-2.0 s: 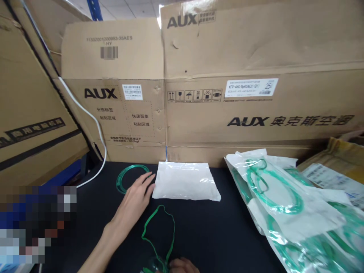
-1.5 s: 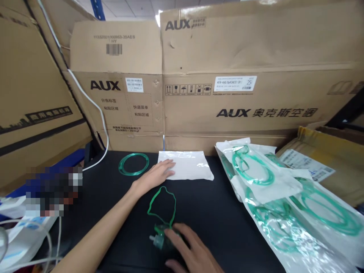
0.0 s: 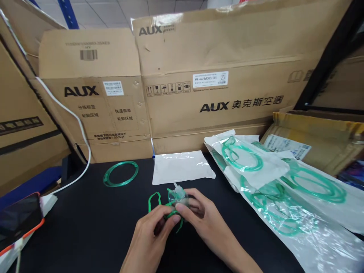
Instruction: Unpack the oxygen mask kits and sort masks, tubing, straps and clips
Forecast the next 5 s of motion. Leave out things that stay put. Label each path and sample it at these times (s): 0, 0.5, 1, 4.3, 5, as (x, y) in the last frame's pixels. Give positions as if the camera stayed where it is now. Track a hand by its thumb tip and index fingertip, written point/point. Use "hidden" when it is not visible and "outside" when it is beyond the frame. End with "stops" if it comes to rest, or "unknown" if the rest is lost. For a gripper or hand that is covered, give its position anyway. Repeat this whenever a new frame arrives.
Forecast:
clear green oxygen mask: (179, 199) (189, 198) (181, 209) (201, 201) (197, 195)
green elastic strap: (159, 205) (164, 205) (159, 203) hidden (65, 256)
left hand: (176, 216)/(177, 218) (173, 219)/(174, 229) (168, 215)/(170, 209) unknown
right hand: (177, 205)/(178, 199) (182, 196)/(183, 195) (173, 211)/(172, 203) unknown

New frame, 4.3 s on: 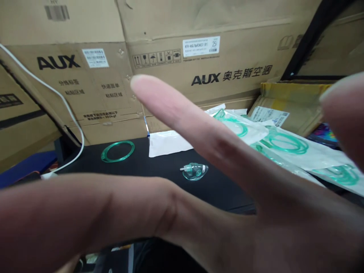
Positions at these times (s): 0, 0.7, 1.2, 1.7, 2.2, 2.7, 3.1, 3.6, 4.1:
clear green oxygen mask: (195, 171) (191, 167) (176, 178) (177, 175) (179, 174) (181, 176) (180, 177) (183, 179) (181, 183)
metal nose clip: (204, 168) hidden hidden (168, 174) (172, 174) (175, 173) (173, 171) (176, 174) (174, 181)

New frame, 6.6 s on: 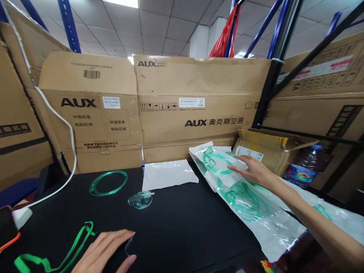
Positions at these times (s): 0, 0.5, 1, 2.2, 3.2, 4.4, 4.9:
white and clear kit pouch: (219, 164) (215, 165) (209, 155) (173, 170) (172, 172) (160, 173) (160, 173)
coiled green tubing: (219, 163) (216, 164) (214, 155) (180, 174) (252, 165) (222, 169) (211, 148)
clear green oxygen mask: (209, 159) (207, 159) (193, 152) (165, 160) (232, 215) (223, 209) (203, 206)
green elastic strap: hidden hidden hidden (166, 164) (229, 242) (207, 222) (184, 236)
right hand: (228, 166)/(232, 157) (222, 162)/(224, 162) (219, 145)/(213, 147) (193, 180)/(191, 185) (244, 178)/(243, 185) (227, 183)/(224, 187) (214, 159)/(209, 166)

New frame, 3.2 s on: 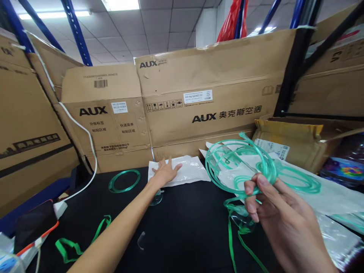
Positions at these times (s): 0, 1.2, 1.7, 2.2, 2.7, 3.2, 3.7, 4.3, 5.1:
white and clear kit pouch: (181, 170) (170, 172) stops
coiled green tubing: (240, 167) (222, 172) (195, 151) (223, 211) (192, 204) (191, 210) (191, 210) (191, 207) (191, 211)
clear green oxygen mask: (242, 218) (232, 210) (205, 207) (190, 218) (177, 224) (184, 237) (187, 236) (187, 236) (172, 234)
green elastic strap: (239, 246) (214, 221) (182, 239) (201, 255) (194, 247) (200, 253) (201, 251) (201, 250) (192, 260)
left hand: (181, 163)/(171, 157) (197, 170)/(190, 162) (201, 172)/(216, 192) (197, 219)/(200, 209) (185, 231)/(183, 222) (188, 242)/(189, 235) (186, 238)/(188, 234) (184, 233)/(187, 232) (180, 230)/(181, 228)
right hand: (255, 177)/(256, 185) (235, 182)/(233, 187) (215, 158)/(212, 165) (234, 203)/(233, 203) (200, 230)/(195, 222) (198, 233)/(191, 236) (202, 227)/(194, 235) (200, 227)/(203, 242) (196, 224)/(198, 232)

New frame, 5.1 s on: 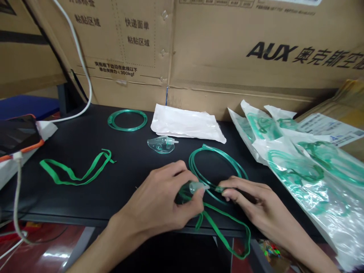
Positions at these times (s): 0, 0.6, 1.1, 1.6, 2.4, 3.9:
coiled green tubing: (218, 173) (223, 171) (227, 174) (220, 170) (221, 174) (129, 113)
green elastic strap: (225, 231) (243, 233) stops
left hand: (205, 191)/(203, 188) (150, 171)/(150, 164) (141, 181)/(148, 177) (182, 185)/(191, 168) (212, 150)/(214, 146) (124, 98)/(119, 93)
right hand: (222, 189)/(219, 195) (225, 188)/(215, 184) (229, 187)/(222, 185) (227, 192)/(221, 183) (244, 194)/(233, 191) (251, 190)/(247, 170)

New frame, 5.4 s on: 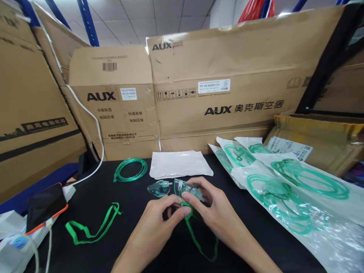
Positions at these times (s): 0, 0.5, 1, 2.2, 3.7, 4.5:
clear green oxygen mask: (189, 193) (213, 174) (205, 177) (211, 184) (229, 184) (199, 219)
green elastic strap: (201, 234) (195, 207) (196, 220) (196, 240) (104, 220) (104, 220)
left hand: (187, 204)/(187, 211) (186, 205)/(191, 216) (191, 206)/(194, 220) (189, 210)/(194, 219) (98, 198)/(96, 194) (190, 209)/(193, 213)
right hand: (184, 194)/(185, 188) (206, 173)/(209, 167) (200, 176)/(202, 171) (206, 185)/(204, 182) (226, 184)/(222, 171) (196, 226)/(197, 210)

